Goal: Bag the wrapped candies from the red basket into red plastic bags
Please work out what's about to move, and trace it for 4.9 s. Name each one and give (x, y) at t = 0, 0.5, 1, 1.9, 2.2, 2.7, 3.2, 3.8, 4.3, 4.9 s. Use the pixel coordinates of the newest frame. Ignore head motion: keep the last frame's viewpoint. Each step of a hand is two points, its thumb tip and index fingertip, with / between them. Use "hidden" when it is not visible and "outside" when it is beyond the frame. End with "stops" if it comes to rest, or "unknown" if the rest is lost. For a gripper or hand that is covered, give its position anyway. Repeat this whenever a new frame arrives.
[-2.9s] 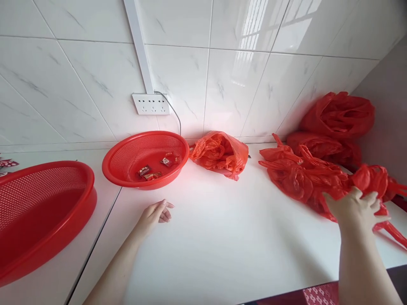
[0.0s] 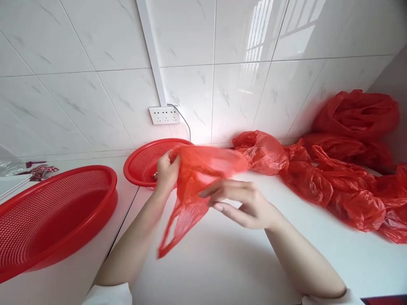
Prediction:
small red perforated basket: (153, 162) (153, 162) (153, 162) (153, 162) (153, 162) (153, 162) (153, 162) (159, 161) (183, 162) (184, 162)
red plastic bag: (198, 180) (216, 208) (200, 215) (186, 214) (185, 222) (189, 215) (186, 221) stops
gold and red snack packet: (164, 178) (164, 178) (164, 178) (164, 178) (164, 178) (164, 178) (164, 178) (170, 181) (185, 187) (188, 192)
small red wrapped candy: hidden hidden hidden hidden hidden hidden hidden (177, 151) (207, 177) (207, 178)
dark brown wrapped candy: (159, 175) (159, 175) (159, 175) (159, 175) (159, 175) (159, 175) (159, 175) (158, 172) (176, 187) (181, 187)
left hand: (184, 153)/(184, 157) (207, 200)/(215, 205) (178, 204)/(169, 212) (181, 226)/(181, 210) (174, 240)/(172, 204) (185, 232)/(190, 210) (171, 197)/(173, 197) (166, 198)/(170, 194) (181, 211)/(189, 201) (180, 209)/(187, 203)
right hand: (217, 204)/(210, 206) (213, 200)/(219, 209) (220, 213)/(227, 214) (202, 201)/(201, 206) (208, 233)/(192, 201) (197, 233)/(186, 227) (208, 231)/(201, 224) (178, 212)/(177, 212) (184, 208)/(184, 182) (187, 196)/(183, 184)

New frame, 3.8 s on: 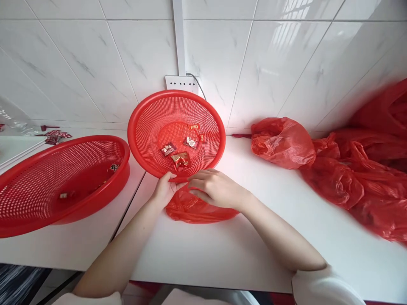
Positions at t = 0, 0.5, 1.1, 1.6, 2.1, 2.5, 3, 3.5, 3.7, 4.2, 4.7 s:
small red perforated basket: (176, 136) (205, 139) (205, 139) (203, 139) (202, 138) (202, 138) (190, 134) (185, 128) (193, 127) (182, 129) (191, 131)
gold and red snack packet: (181, 160) (197, 167) (201, 172) (212, 164) (215, 164) (213, 165) (211, 174) (204, 193) stops
maroon and white wrapped candy: (191, 142) hidden hidden hidden hidden hidden hidden (202, 166) (203, 172) (209, 174) (210, 205)
small red wrapped candy: (194, 127) (223, 159) (224, 160) hidden hidden hidden (212, 154) (211, 151) (216, 155) (209, 153) (216, 155)
small red wrapped candy: (202, 138) hidden hidden hidden hidden hidden (209, 162) (207, 159) (210, 161) (205, 161) (209, 164)
dark brown wrapped candy: (168, 149) (186, 166) (192, 167) (193, 167) (193, 165) (193, 165) (185, 162) (183, 159) (188, 161) (185, 161) (189, 162)
left hand: (178, 176)/(182, 173) (194, 191)/(202, 182) (193, 189)/(200, 184) (191, 187)/(197, 183) (191, 187)/(197, 181) (190, 186)/(196, 182) (185, 180)/(193, 177) (184, 181)/(189, 177) (186, 182)/(192, 175) (180, 178)/(183, 175) (185, 181)/(189, 177)
right hand: (194, 192)/(192, 191) (197, 188)/(198, 162) (202, 176)/(198, 165) (211, 162)/(206, 163) (212, 158)/(209, 159) (210, 164)/(206, 161) (209, 178)/(205, 175) (207, 175)/(204, 167) (202, 194)/(197, 172) (212, 172)/(210, 164) (209, 171)/(208, 163)

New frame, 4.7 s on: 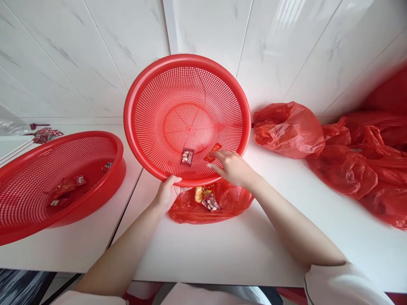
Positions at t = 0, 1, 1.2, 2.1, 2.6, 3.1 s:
small red perforated basket: (187, 121) (179, 128) (181, 125) (193, 114) (206, 113) (180, 116)
small red wrapped candy: (216, 148) (215, 172) (220, 192) stops
small red wrapped candy: (209, 158) (210, 149) (209, 149) (210, 182) hidden hidden
dark brown wrapped candy: (187, 157) (183, 158) (183, 157) (197, 157) (206, 164) (203, 172)
left hand: (183, 177)/(188, 173) (177, 173)/(179, 172) (180, 175)/(183, 172) (184, 179)/(189, 169) (190, 184)/(196, 175) (179, 175)/(184, 170)
right hand: (209, 165)/(208, 157) (216, 172)/(212, 174) unknown

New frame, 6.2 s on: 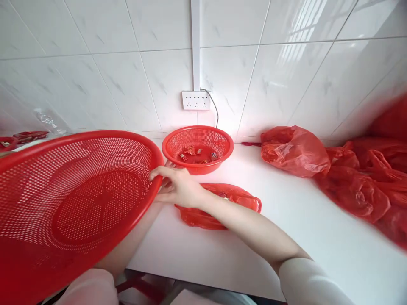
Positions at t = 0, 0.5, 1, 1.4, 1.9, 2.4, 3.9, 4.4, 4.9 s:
large red perforated basket: (76, 208) (101, 174) (102, 170) stops
red plastic bag: (216, 207) (216, 207) (216, 207) (217, 203) (234, 181) (226, 189) (222, 184) (240, 172) (233, 189)
right hand: (151, 199)/(150, 183) (136, 186)/(139, 175) (191, 188)/(182, 177) (266, 186)/(270, 192) (258, 134)/(251, 131) (242, 154)/(237, 150) (232, 163)/(225, 161) (313, 130)/(289, 140) (246, 161)/(251, 158)

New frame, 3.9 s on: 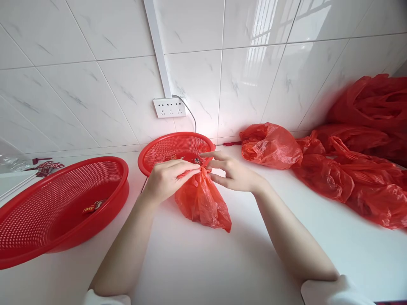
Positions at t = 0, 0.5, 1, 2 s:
red plastic bag: (203, 200) (219, 185) (216, 202) hidden
left hand: (194, 173)/(197, 171) (169, 176)/(154, 183) (183, 176)/(182, 163) (190, 173)/(188, 170)
right hand: (210, 177)/(203, 175) (280, 133)/(261, 144) (225, 170)/(230, 165) (308, 131)/(307, 127)

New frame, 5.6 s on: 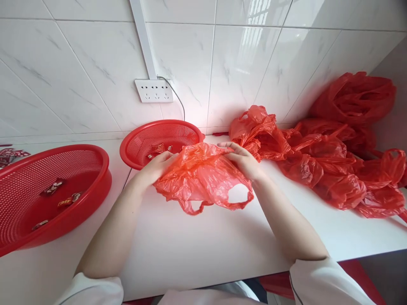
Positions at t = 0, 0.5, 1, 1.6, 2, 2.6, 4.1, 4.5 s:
red plastic bag: (202, 176) (211, 176) (193, 182) (210, 209) (206, 193) (187, 206) (190, 204) (190, 204)
left hand: (182, 158)/(177, 163) (216, 195)/(209, 161) (180, 168)/(185, 158) unknown
right hand: (223, 155)/(220, 146) (227, 174)/(211, 152) (217, 181)/(213, 172) (224, 178)/(224, 178) (245, 174)/(239, 169) (220, 198)/(212, 195) (194, 173)/(185, 170) (200, 168)/(195, 168)

